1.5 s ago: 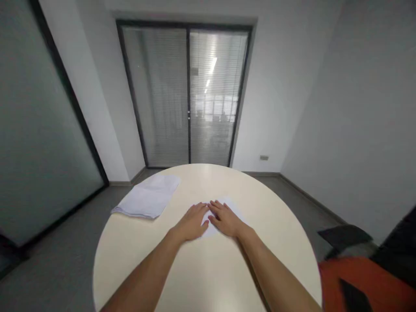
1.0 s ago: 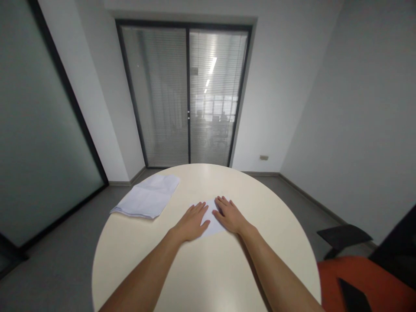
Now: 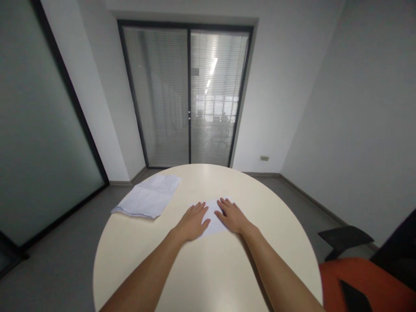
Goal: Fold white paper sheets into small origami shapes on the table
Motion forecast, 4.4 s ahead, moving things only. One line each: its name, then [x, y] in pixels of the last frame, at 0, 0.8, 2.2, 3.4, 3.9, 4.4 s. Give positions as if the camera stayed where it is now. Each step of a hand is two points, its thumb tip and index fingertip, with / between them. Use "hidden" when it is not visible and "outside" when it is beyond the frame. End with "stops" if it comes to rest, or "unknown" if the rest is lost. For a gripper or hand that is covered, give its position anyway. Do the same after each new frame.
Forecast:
folded white paper sheet: [213, 217] [211, 209] [208, 201] [213, 206] [215, 211] [212, 214]
left hand: [209, 220]/[209, 208] [205, 214]/[204, 206] [204, 214]/[205, 209] [198, 196]/[191, 188] [204, 218]/[209, 211] [210, 221]/[212, 213]
right hand: [216, 212]/[217, 201] [220, 209]/[219, 202] [218, 207]/[218, 211] [231, 195]/[229, 196] [232, 200]/[232, 195] [216, 210]/[215, 206]

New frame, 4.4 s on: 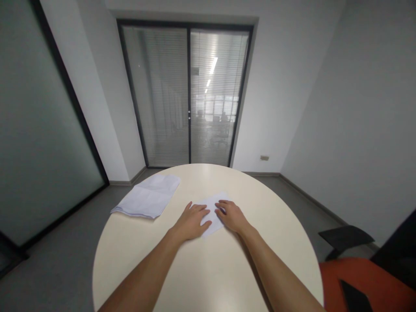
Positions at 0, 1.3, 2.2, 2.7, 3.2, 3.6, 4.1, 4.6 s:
folded white paper sheet: [212, 214] [208, 207] [206, 202] [206, 202] [205, 200] [207, 201] [208, 202] [207, 205]
left hand: [210, 221]/[212, 213] [214, 232]/[212, 214] [201, 209]/[204, 207] [202, 212]/[207, 212] [204, 214]/[210, 210] [208, 219]/[214, 213] [209, 219]/[214, 215] [211, 226]/[215, 217]
right hand: [217, 210]/[215, 206] [224, 208]/[218, 204] [219, 208]/[216, 209] [221, 207]/[217, 202] [210, 215]/[210, 205] [212, 216]/[207, 207] [213, 214]/[206, 211] [219, 209]/[215, 206]

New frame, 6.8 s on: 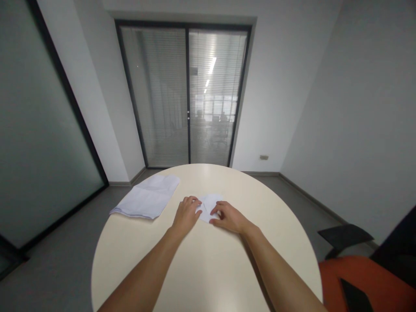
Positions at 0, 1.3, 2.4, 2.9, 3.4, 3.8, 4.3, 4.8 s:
left hand: [200, 210]/[202, 204] [205, 216]/[206, 210] [209, 223]/[214, 213] [211, 228]/[214, 213] [203, 222]/[211, 212] [203, 221]/[212, 213] [203, 221]/[211, 211] [202, 221]/[210, 205]
right hand: [212, 222]/[211, 215] [210, 219]/[207, 208] [217, 210]/[215, 204] [219, 208]/[220, 196] [222, 207]/[220, 196] [222, 207]/[219, 196] [220, 209]/[213, 204] [219, 211]/[212, 210]

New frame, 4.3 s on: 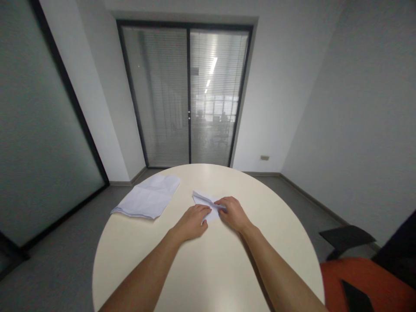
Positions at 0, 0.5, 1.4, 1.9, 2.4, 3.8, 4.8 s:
left hand: [204, 222]/[213, 212] [203, 222]/[211, 206] [209, 221]/[213, 213] [211, 224]/[211, 208] [204, 218]/[202, 205] [198, 199]/[199, 199] [207, 218]/[211, 214]
right hand: [221, 210]/[214, 205] [221, 211]/[214, 210] [207, 215]/[205, 204] [210, 214]/[209, 204] [215, 213]/[212, 214] [227, 196]/[227, 194] [230, 199]/[231, 192]

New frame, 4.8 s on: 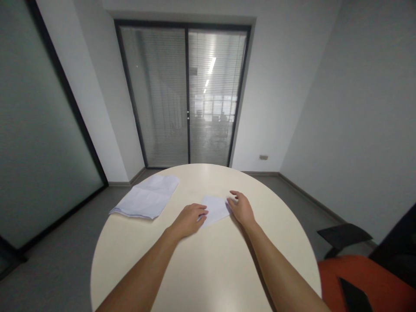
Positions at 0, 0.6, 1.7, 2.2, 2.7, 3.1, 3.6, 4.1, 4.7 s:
folded white paper sheet: [213, 211] [211, 209] [203, 202] [203, 202] [204, 202] [206, 203] stops
right hand: [229, 199]/[229, 192] [216, 211]/[212, 205] [211, 218]/[209, 212] [214, 213]/[213, 214] [214, 209]/[213, 212] [215, 211]/[215, 214] [217, 212]/[216, 213] [218, 217]/[211, 214] [214, 221]/[207, 216]

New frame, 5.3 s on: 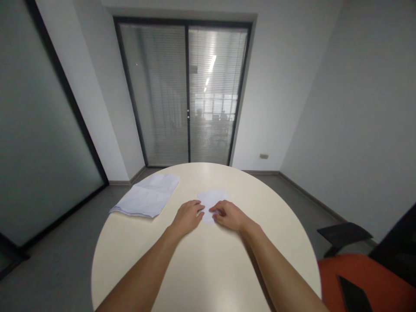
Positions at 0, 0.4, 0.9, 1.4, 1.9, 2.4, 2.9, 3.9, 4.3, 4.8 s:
folded white paper sheet: [211, 204] [212, 206] [214, 212] [221, 224] [221, 224] [222, 225] [222, 225] [217, 215] [212, 206] [212, 203]
left hand: [203, 213]/[205, 208] [202, 215]/[207, 213] [204, 222]/[211, 214] [213, 238]/[218, 216] [214, 240]/[219, 220] unknown
right hand: [216, 216]/[210, 212] [221, 208]/[217, 204] [225, 204]/[222, 200] [229, 202]/[230, 199] [230, 203]/[231, 199] [231, 204]/[230, 200] [231, 204]/[231, 202] [229, 203]/[226, 201] [217, 215]/[222, 198] [216, 214]/[222, 198]

